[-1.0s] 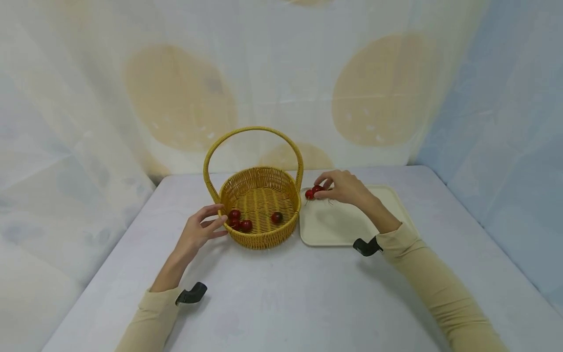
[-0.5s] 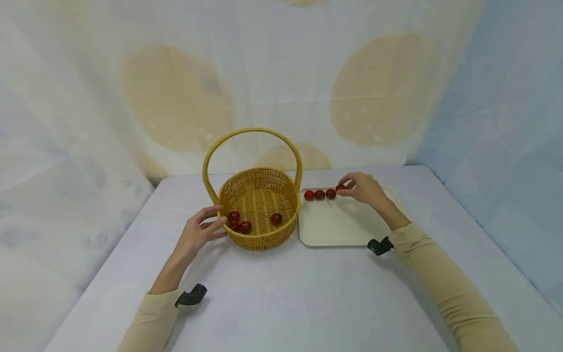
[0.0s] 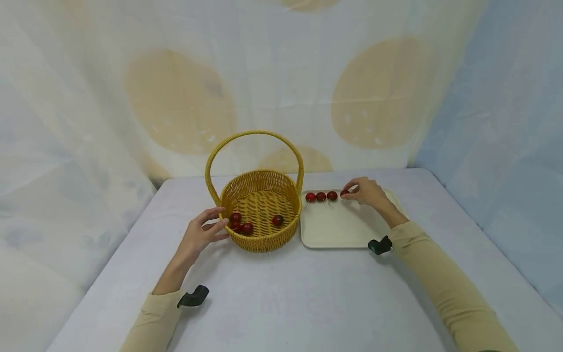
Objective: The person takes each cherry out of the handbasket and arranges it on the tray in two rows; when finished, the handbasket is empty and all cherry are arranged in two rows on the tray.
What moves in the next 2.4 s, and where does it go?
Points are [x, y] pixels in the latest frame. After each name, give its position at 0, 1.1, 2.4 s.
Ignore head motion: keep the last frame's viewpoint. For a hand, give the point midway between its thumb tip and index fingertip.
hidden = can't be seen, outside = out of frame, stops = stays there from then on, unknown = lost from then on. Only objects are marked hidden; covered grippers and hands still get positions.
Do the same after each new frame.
right hand: [344, 193] [339, 188] [274, 204]

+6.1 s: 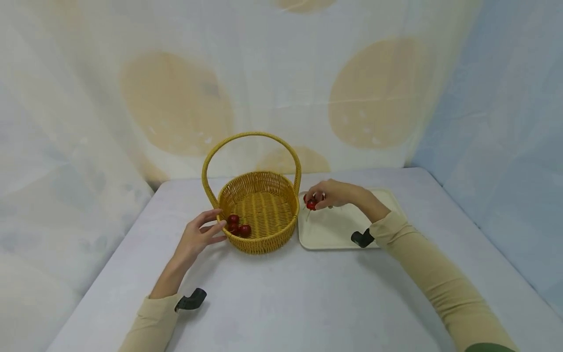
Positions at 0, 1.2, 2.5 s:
right hand: [312, 206] [307, 209] [288, 203]

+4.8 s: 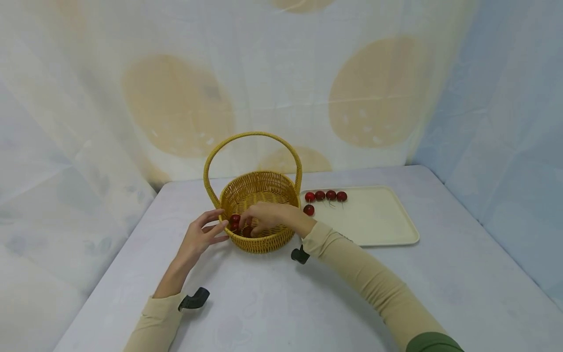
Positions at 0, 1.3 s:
dark red cherry: [246, 231] [256, 224]

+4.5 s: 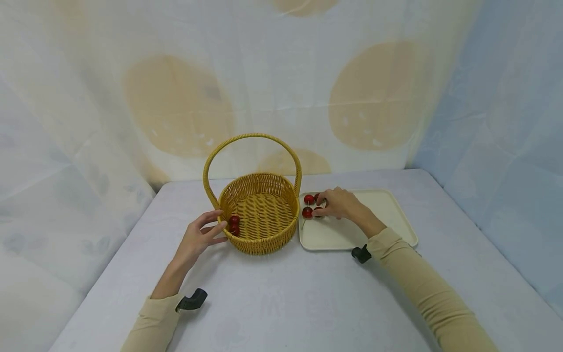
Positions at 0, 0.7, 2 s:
right hand: [317, 211] [310, 200] [260, 218]

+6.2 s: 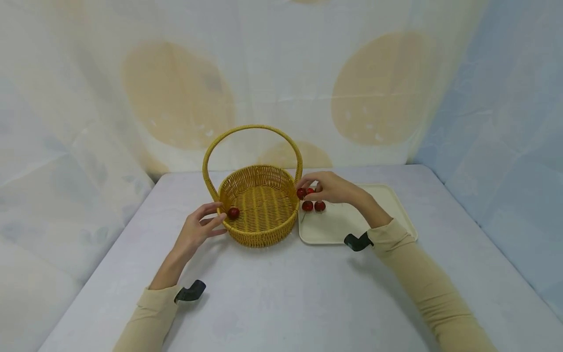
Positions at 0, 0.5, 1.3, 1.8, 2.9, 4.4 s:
dark red cherry: [301, 193] [332, 197] [332, 203] stops
right hand: [303, 195] [332, 198] [332, 204] [331, 204] [301, 194] [258, 207]

